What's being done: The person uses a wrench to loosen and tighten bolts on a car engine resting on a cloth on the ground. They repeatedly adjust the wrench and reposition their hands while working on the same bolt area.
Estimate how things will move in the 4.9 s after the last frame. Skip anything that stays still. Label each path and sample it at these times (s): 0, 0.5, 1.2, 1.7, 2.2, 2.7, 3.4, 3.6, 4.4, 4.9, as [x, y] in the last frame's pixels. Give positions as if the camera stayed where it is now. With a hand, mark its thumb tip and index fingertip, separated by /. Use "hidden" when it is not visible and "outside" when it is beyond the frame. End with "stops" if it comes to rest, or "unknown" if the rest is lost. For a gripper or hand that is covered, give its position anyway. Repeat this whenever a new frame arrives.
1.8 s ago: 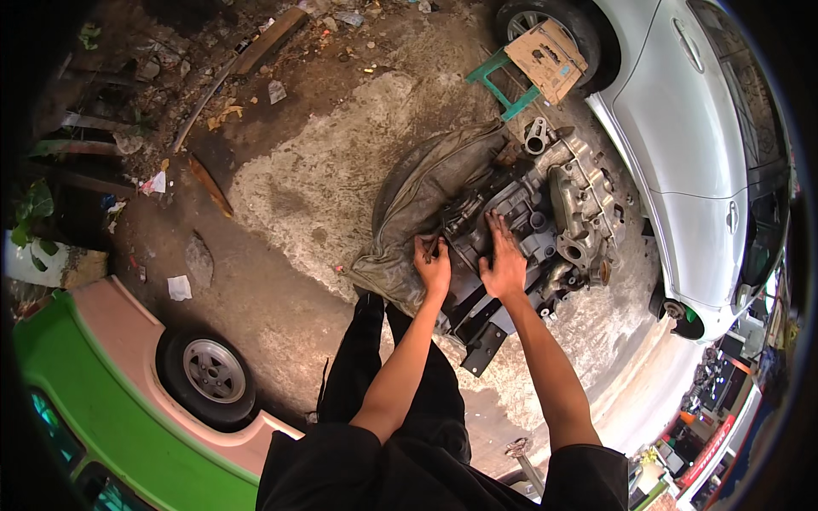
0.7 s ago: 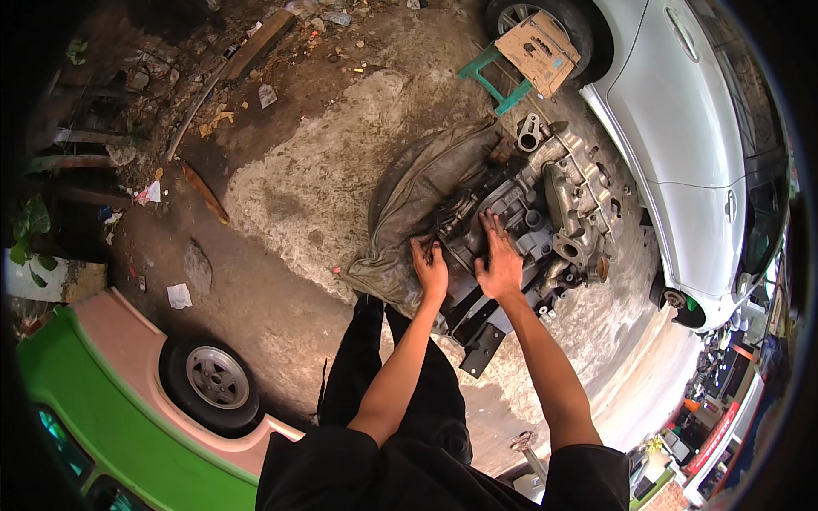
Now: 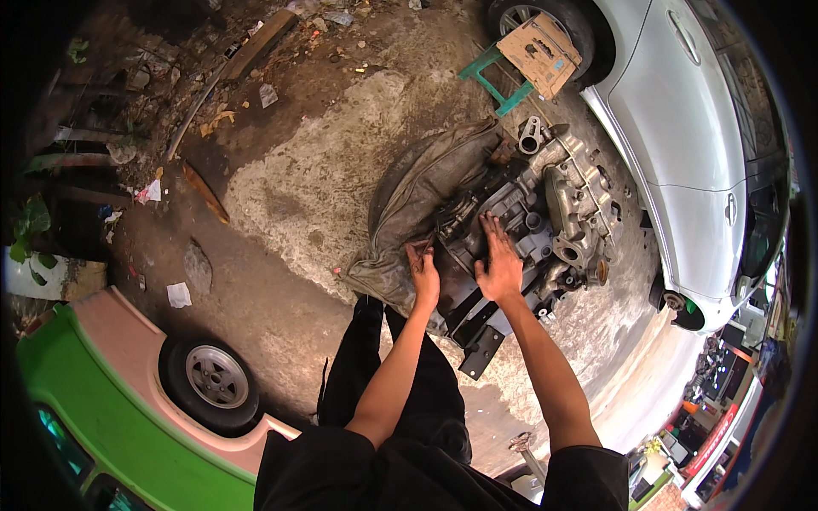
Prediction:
small metal wrench: [418, 244] [428, 245] [423, 234] [423, 220] [419, 214] [407, 224] [425, 236] [435, 244] [423, 229] [425, 213]
left hand: [426, 246]/[407, 241] [442, 251]/[419, 240] [431, 239]/[424, 236] [424, 216]/[429, 219] [428, 214]/[429, 219] [421, 225]/[399, 224] [432, 229]/[430, 236] [440, 235]/[429, 232] [428, 232]/[424, 226] [428, 207]/[432, 217]

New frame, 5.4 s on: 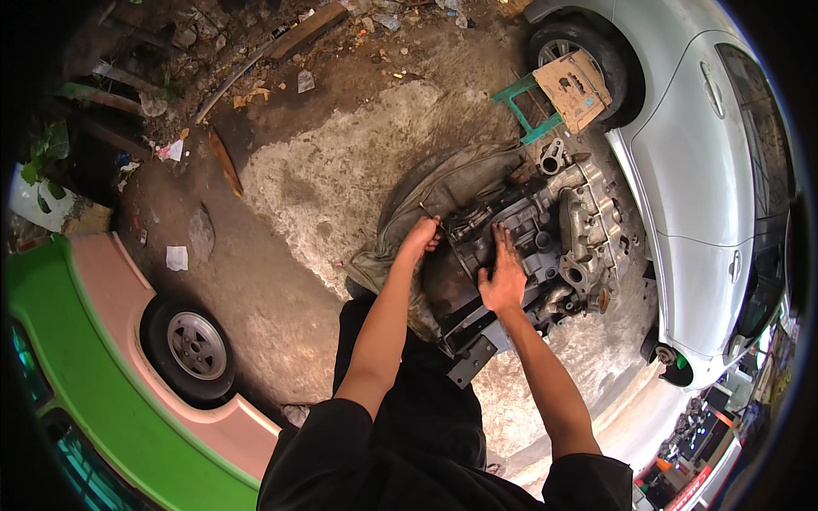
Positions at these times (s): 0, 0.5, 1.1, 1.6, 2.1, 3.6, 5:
small metal wrench: [432, 218] [420, 223] [425, 242] [441, 253] [444, 254] [410, 219] [443, 253]
left hand: [436, 216]/[438, 225] [426, 217]/[429, 226] [439, 235]/[432, 235] [447, 248]/[438, 241] [448, 250]/[430, 237] [427, 219]/[421, 219] [451, 249]/[428, 239]
right hand: [486, 271]/[499, 224] [485, 272]/[498, 224] [486, 270]/[499, 223] [486, 270]/[499, 224] [486, 271]/[498, 223] [485, 271]/[498, 224] [482, 292]/[486, 261]

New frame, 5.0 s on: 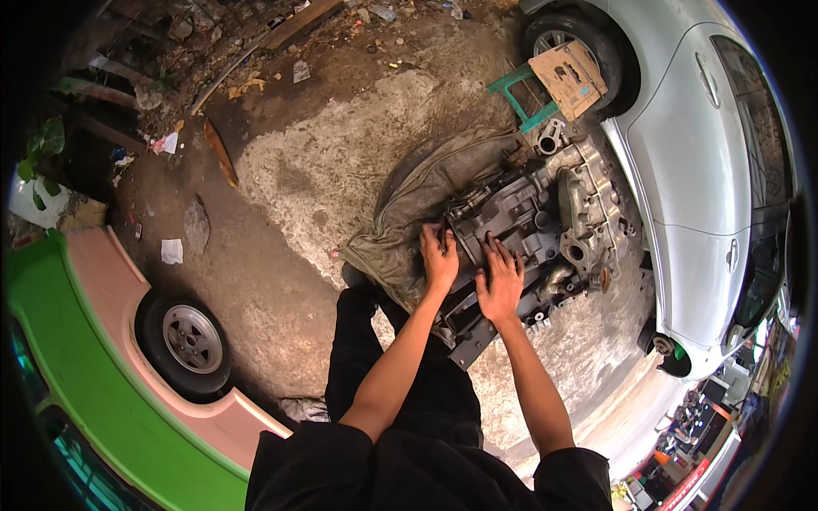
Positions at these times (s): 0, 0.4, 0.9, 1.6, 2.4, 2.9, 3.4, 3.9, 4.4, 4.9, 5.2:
small metal wrench: [441, 236] [446, 237] [433, 223] [429, 201] [426, 219] [432, 231] [443, 237] [437, 222] [433, 204] [427, 207] [418, 207]
left hand: [449, 231]/[426, 222] [452, 241]/[440, 224] [437, 225]/[430, 219] [434, 200]/[430, 212] [432, 219]/[427, 220] [442, 232]/[422, 226] [453, 236]/[425, 229] [442, 222]/[429, 208] [436, 201]/[441, 207] [432, 205]/[433, 213] [426, 204]/[423, 207]

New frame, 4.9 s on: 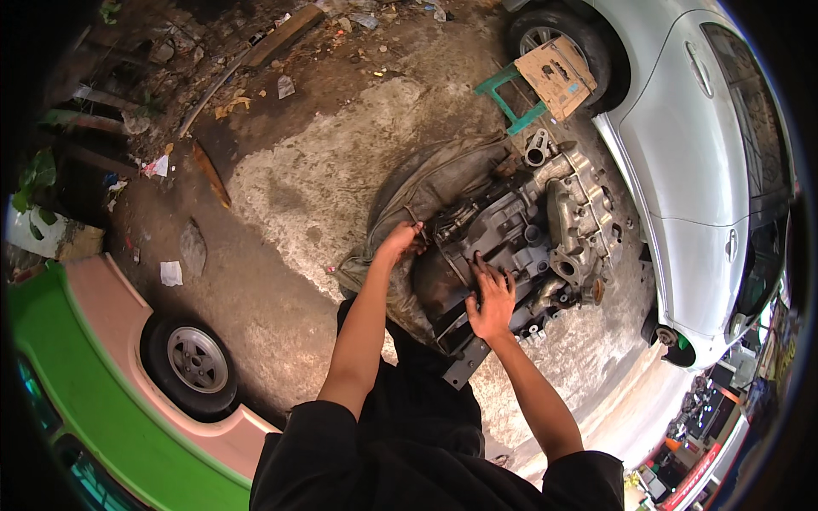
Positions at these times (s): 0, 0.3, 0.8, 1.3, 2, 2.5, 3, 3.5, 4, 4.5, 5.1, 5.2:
small metal wrench: [417, 222] [407, 224] [419, 238] [430, 249] [414, 242] [422, 247] [424, 247] [411, 239] [421, 244] [425, 253] [413, 243] [412, 244]
left hand: [422, 220]/[423, 227] [415, 221]/[412, 223] [425, 237]/[427, 238] [438, 250]/[432, 242] [423, 244]/[421, 243] [434, 248]/[427, 241] [431, 249]/[422, 241] [417, 238]/[425, 250] [432, 245]/[419, 236] [432, 247]/[411, 241] [426, 236]/[427, 231] [428, 237]/[422, 230]

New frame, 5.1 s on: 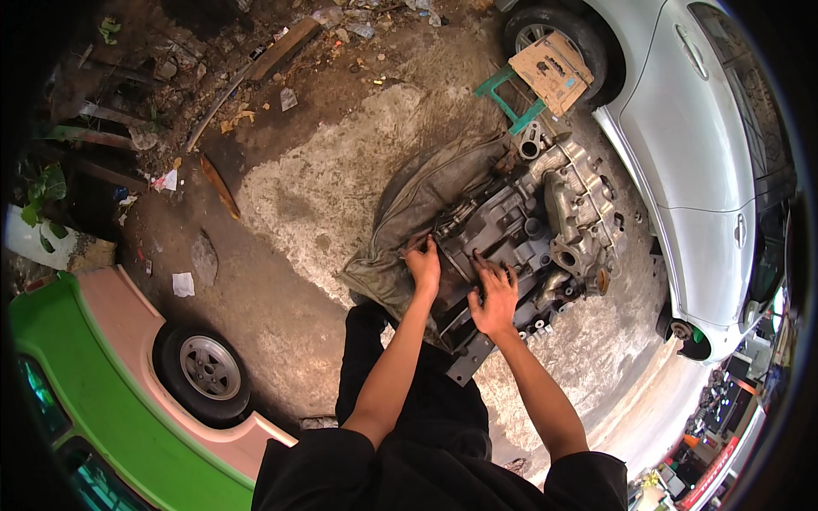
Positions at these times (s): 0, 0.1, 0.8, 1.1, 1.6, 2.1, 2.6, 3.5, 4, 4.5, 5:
small metal wrench: [417, 244] [415, 245] [416, 241] [417, 238] [415, 234] [413, 224] [408, 229] [430, 242] [430, 236] [424, 221] [424, 223]

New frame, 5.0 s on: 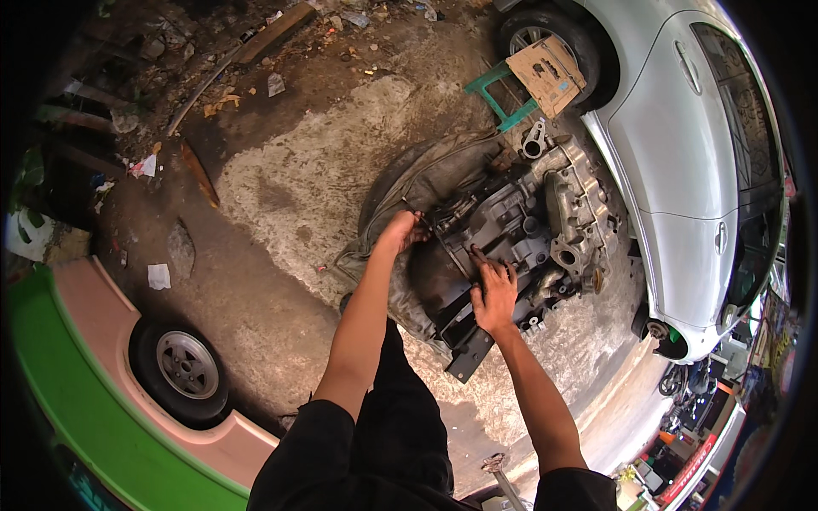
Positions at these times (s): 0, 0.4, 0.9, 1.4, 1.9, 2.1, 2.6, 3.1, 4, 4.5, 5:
small metal wrench: [415, 217] [401, 220] [416, 229] [424, 236] [410, 208] [412, 218] [397, 220] [401, 228] [404, 235] [402, 228] [400, 224]
left hand: [417, 215]/[422, 214] [410, 221]/[410, 221] [422, 233]/[422, 230] [430, 234]/[428, 227] [418, 216]/[417, 212] [415, 221]/[419, 215] [405, 219]/[404, 220] [413, 224]/[402, 223] [416, 229]/[411, 230] [413, 225]/[407, 223] [413, 222]/[403, 219]

